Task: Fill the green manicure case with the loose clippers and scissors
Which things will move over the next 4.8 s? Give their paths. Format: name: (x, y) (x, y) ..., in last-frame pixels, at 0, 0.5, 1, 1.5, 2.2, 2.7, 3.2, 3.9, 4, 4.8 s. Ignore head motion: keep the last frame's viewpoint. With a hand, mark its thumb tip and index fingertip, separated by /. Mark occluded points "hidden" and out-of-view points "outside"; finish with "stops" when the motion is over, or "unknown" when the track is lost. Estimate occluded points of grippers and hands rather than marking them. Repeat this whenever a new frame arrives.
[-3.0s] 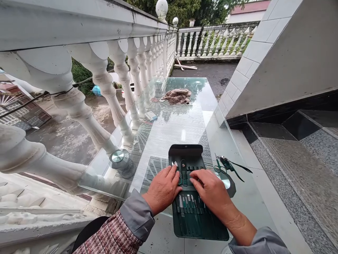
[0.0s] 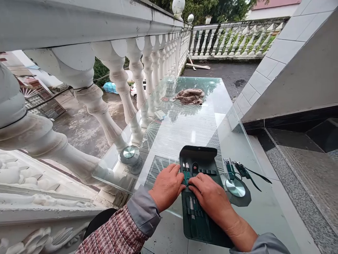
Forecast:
small green-handled scissors: (188, 173) (189, 175) (192, 190) (242, 194) (226, 170) hidden hidden (222, 170) stops
left hand: (184, 187)/(182, 179) (186, 189)/(182, 181) (189, 193)/(183, 178) (187, 189)/(187, 176) (183, 187)/(183, 174) (183, 187)/(184, 175) (183, 188)/(184, 175) (183, 188)/(183, 175) (183, 187)/(182, 173) (176, 168)/(178, 168)
right hand: (192, 183)/(191, 187) (193, 184)/(192, 191) (200, 200)/(194, 200) (244, 200)/(240, 201) (231, 180)/(226, 177) (222, 178)/(219, 167) (217, 180)/(215, 170) (188, 182)/(185, 172) (189, 178)/(185, 170) (182, 181)/(181, 169)

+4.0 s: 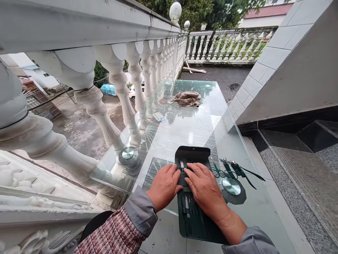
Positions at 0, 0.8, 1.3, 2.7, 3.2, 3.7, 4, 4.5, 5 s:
green manicure case: (198, 193) (196, 196) (196, 200) (198, 200) stops
small slanted green clipper: (182, 167) (179, 166) hidden hidden (198, 185) (218, 171) (213, 172) (211, 166) (211, 170)
left hand: (181, 187)/(181, 173) (174, 168)/(177, 168) (176, 171)/(175, 172) (173, 162)/(172, 161) (189, 187)/(192, 184) (183, 185)/(190, 181) stops
right hand: (188, 178)/(184, 170) (181, 180)/(179, 170) (184, 186)/(180, 175) (185, 187)/(182, 175) (205, 193)/(198, 187) (223, 172)/(219, 173) (222, 175)/(215, 173) (218, 177)/(208, 168) (215, 174)/(212, 167)

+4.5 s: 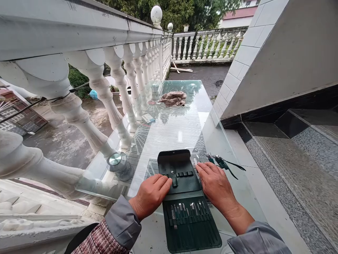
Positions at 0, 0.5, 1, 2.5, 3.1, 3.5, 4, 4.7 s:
right hand: (202, 174)/(194, 166) (199, 171)/(197, 165) (203, 169)/(198, 164) (201, 174)/(194, 167) (197, 169)/(195, 162) (197, 169)/(195, 165) (224, 166)/(221, 162) (229, 169)/(224, 164)

